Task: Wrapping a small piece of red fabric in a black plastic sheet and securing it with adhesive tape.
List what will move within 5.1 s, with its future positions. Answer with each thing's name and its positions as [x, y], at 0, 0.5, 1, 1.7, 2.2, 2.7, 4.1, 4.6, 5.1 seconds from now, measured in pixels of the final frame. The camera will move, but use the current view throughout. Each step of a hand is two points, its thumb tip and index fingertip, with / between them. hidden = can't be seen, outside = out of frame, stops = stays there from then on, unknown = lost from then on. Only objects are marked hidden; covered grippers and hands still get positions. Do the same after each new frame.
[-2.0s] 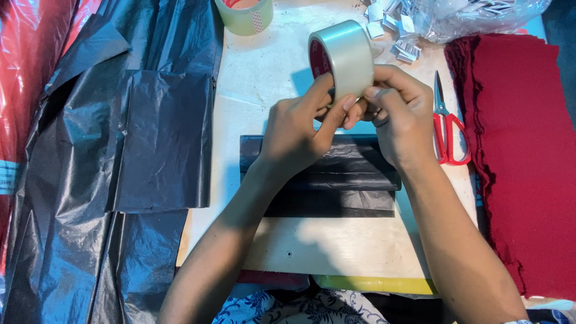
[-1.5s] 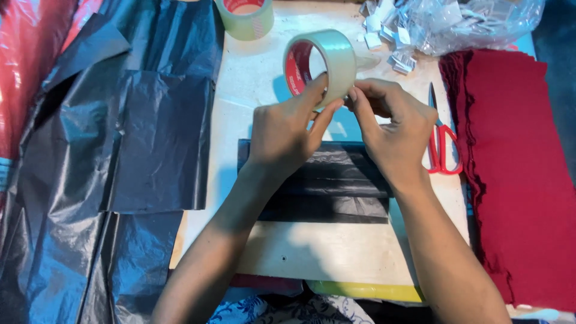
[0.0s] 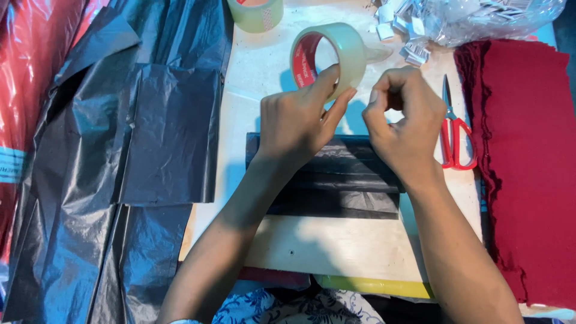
clear tape roll with red core: [328, 61] [329, 67] [337, 53] [339, 63] [336, 65] [342, 74] [345, 105] [341, 104] [342, 102]
left hand: [348, 94]/[340, 72] [350, 97]/[347, 82] [346, 91]/[341, 83] [351, 98]/[338, 83] [345, 86]/[331, 82] [340, 91]/[344, 78] [344, 100]/[356, 96] [345, 100]/[351, 60] [343, 91]/[349, 54]
right hand: [378, 87]/[380, 90] [369, 81]/[368, 79] [372, 90]/[369, 93] [364, 89]/[367, 95] [361, 94]/[364, 93] [360, 83]/[363, 87] [374, 70]/[390, 54] [422, 56]/[431, 37] [438, 143]/[460, 143]

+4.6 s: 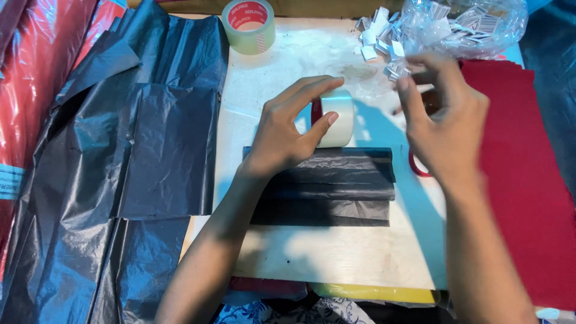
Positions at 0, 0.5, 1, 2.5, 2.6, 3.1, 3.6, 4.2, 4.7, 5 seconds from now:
clear tape roll with red core: [332, 119] [333, 117] [330, 118] [330, 122] [330, 122] [329, 121] [331, 119] [326, 113] [316, 88] [316, 88]
red-handled scissors: [418, 164] [429, 141] [427, 114] [401, 113] [401, 112] [407, 112] [404, 116] [393, 119] stops
small piece of clear tape: hidden hidden hidden hidden hidden hidden [339, 63] [322, 49] [320, 103] [323, 108]
left hand: [335, 115]/[339, 81] [334, 108]/[338, 75] [324, 101]/[338, 79] [326, 111]/[338, 85] [326, 110]/[337, 84] [324, 108]/[335, 79] [329, 110]/[330, 64] [321, 103]/[322, 90] [300, 94]/[302, 67] [309, 96]/[308, 72]
right hand: [401, 77]/[408, 60] [421, 153]/[442, 153] [426, 128]/[425, 105] [408, 138]/[390, 99] [409, 137]/[391, 97] [409, 137]/[397, 100] [409, 135]/[410, 101] [341, 127]/[338, 126] [324, 114]/[321, 94] [330, 113]/[331, 104]

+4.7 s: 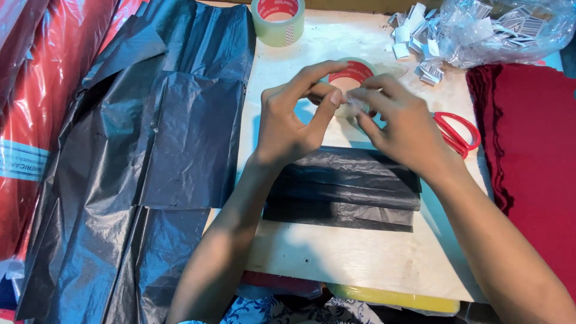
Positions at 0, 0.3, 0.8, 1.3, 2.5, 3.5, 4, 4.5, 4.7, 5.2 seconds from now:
small piece of clear tape: [352, 103] [359, 108] [355, 149] [352, 186] [338, 186] [341, 184] [360, 189] stops
left hand: [337, 93]/[343, 65] [347, 95]/[349, 70] [354, 112]/[358, 87] [325, 188]/[333, 184] [319, 214]/[334, 201] [325, 206]/[333, 196] [344, 186]/[345, 154] [341, 207]/[350, 148] [342, 204]/[348, 148] [346, 167]/[335, 144]
right hand: [354, 114]/[352, 93] [364, 113]/[365, 104] [401, 101]/[394, 108] [356, 171]/[356, 181] [348, 186]/[358, 182] [351, 196]/[351, 181] [384, 210]/[383, 200] [372, 217]/[389, 208] [362, 209]/[365, 203] [359, 191]/[372, 197]

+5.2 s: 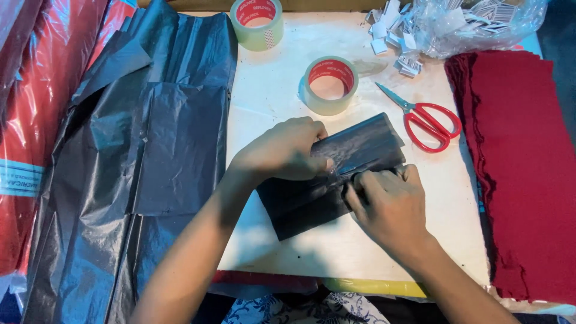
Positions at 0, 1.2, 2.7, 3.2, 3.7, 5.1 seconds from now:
black plastic-wrapped packet: [330, 176] [339, 152] [334, 159] [328, 163] stops
small piece of clear tape: [338, 175] [346, 157] [352, 159] [339, 168] hidden hidden
left hand: [332, 164]/[322, 142] [341, 151]/[342, 151] [345, 159]/[337, 154] [339, 151]/[336, 149] [329, 151]/[332, 151] [347, 162]/[334, 152]
right hand: [348, 186]/[361, 191] [361, 155]/[355, 138] [359, 170]/[360, 148] [348, 170]/[338, 150] [353, 170]/[367, 143] [349, 178]/[352, 155]

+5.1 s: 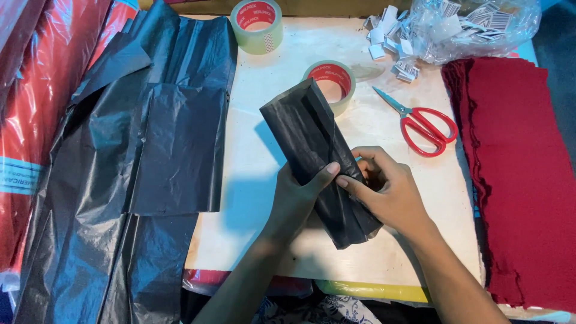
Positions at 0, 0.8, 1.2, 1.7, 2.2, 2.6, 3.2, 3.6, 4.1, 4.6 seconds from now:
black plastic-wrapped packet: [320, 163] [336, 191] [349, 192] [343, 180] stops
small piece of clear tape: hidden hidden [344, 193] [349, 174] [350, 171] [349, 176] [347, 183] [346, 188] stops
left hand: [341, 163]/[329, 154] [286, 130]/[281, 103] [298, 142]/[303, 129] [334, 207]/[343, 165] [335, 205]/[347, 174] [329, 208]/[346, 178] [346, 212]/[339, 164] [340, 217]/[310, 154] [341, 216]/[307, 154] [340, 216]/[305, 154]
right hand: [343, 180]/[348, 157] [350, 199]/[343, 179] [356, 194]/[352, 170] [361, 179]/[353, 158] [365, 193]/[358, 181] [354, 195]/[364, 188] [333, 207]/[351, 159] [353, 205]/[378, 155] [359, 201]/[396, 152] [356, 213]/[418, 159]

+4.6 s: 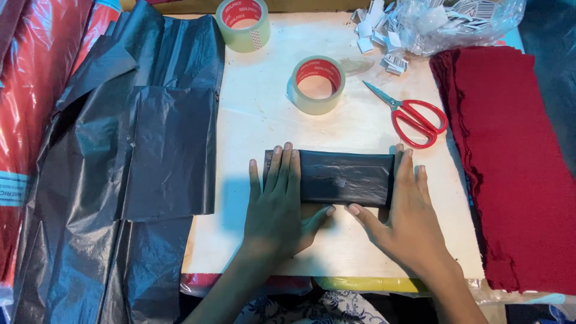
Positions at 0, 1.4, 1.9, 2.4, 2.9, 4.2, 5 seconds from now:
clear tape roll with red core: [318, 85] [318, 85] [318, 85] [318, 85] [318, 85] [339, 86] [344, 99]
left hand: [335, 211]/[296, 150] [331, 220]/[295, 153] [330, 221]/[295, 154] [325, 214]/[294, 149] [291, 122]/[291, 99] [347, 104]/[335, 51] [338, 81]/[340, 84]
right hand: [350, 207]/[409, 150] [358, 217]/[396, 153] [366, 217]/[394, 151] [371, 215]/[404, 149] [371, 179]/[368, 159] [355, 106]/[347, 102] [361, 110]/[353, 107]

